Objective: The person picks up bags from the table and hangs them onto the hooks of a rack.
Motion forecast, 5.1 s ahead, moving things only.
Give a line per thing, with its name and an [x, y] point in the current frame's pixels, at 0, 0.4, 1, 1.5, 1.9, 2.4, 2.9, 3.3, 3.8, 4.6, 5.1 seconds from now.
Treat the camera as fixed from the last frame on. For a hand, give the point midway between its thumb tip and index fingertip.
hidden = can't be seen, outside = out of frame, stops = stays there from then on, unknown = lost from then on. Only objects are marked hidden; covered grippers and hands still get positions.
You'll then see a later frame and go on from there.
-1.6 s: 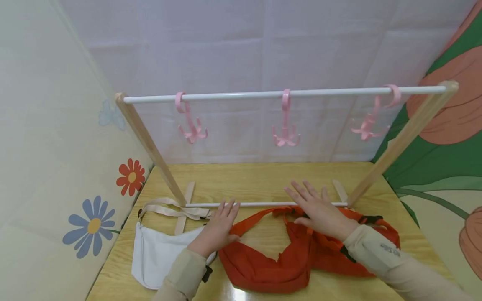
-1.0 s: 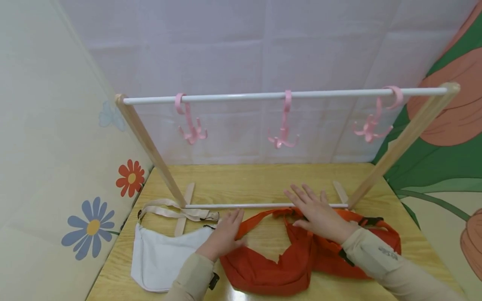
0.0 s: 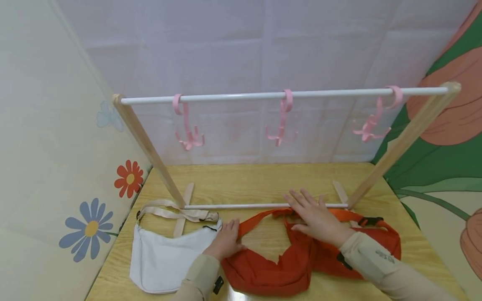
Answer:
red bag with orange strap: [267, 274] [267, 274] [267, 274] [267, 274] [267, 273] [270, 274] [273, 272] [274, 271] [275, 270] [271, 262] [269, 242]
left hand: [244, 236] [243, 236] [240, 236] [237, 235] [239, 228] [242, 222] [247, 220] [248, 219] [244, 216] [236, 212] [232, 205]
right hand: [292, 214] [291, 215] [291, 216] [292, 216] [292, 216] [292, 216] [293, 216] [294, 216] [302, 225] [317, 216] [321, 203]

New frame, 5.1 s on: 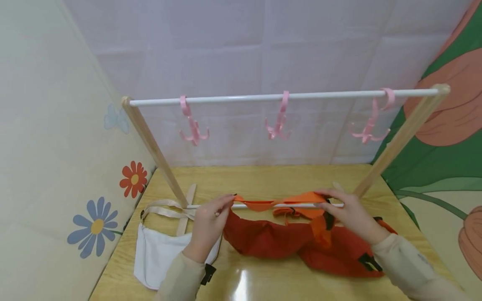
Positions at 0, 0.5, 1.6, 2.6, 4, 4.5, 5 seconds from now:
red bag with orange strap: [270, 237] [270, 230] [270, 227] [269, 219] [268, 211] stops
left hand: [234, 202] [232, 192] [231, 184] [229, 178] [227, 168] [227, 165] [225, 162]
right hand: [320, 200] [321, 185] [327, 174] [331, 163] [334, 148] [334, 143] [333, 139]

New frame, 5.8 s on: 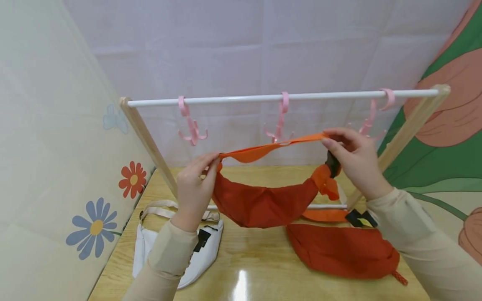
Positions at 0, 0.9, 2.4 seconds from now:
red bag with orange strap: [263, 205] [259, 199] [253, 196]
left hand: [221, 157] [216, 152] [210, 141]
right hand: [326, 135] [320, 129] [311, 127]

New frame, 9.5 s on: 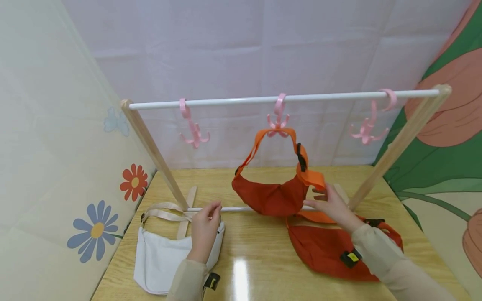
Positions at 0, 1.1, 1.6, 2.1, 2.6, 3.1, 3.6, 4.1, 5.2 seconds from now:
white shoulder bag: [174, 260] [174, 260] [174, 260] [174, 260] [174, 260] [174, 259] [175, 260] [176, 254] [183, 247]
left hand: [221, 206] [220, 223] [218, 229] [215, 240] [212, 243] [214, 248] [214, 244] [215, 237] [227, 235]
right hand: [313, 191] [316, 200] [314, 204] [306, 214] [299, 217] [290, 219] [281, 223] [266, 228] [243, 225]

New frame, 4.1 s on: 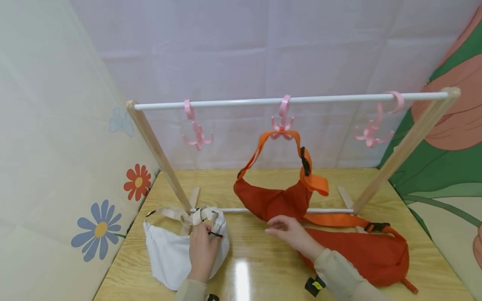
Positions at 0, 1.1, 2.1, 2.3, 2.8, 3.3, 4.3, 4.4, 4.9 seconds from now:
white shoulder bag: [181, 256] [189, 249] [200, 242] [203, 242] [227, 236] [231, 241] [235, 247] [235, 248] [232, 251]
left hand: [217, 238] [229, 236] [241, 237] [240, 237] [225, 234] [217, 225] [195, 214] [193, 211] [191, 200]
right hand: [269, 230] [246, 226] [240, 229] [244, 226] [257, 214] [262, 212] [267, 213] stops

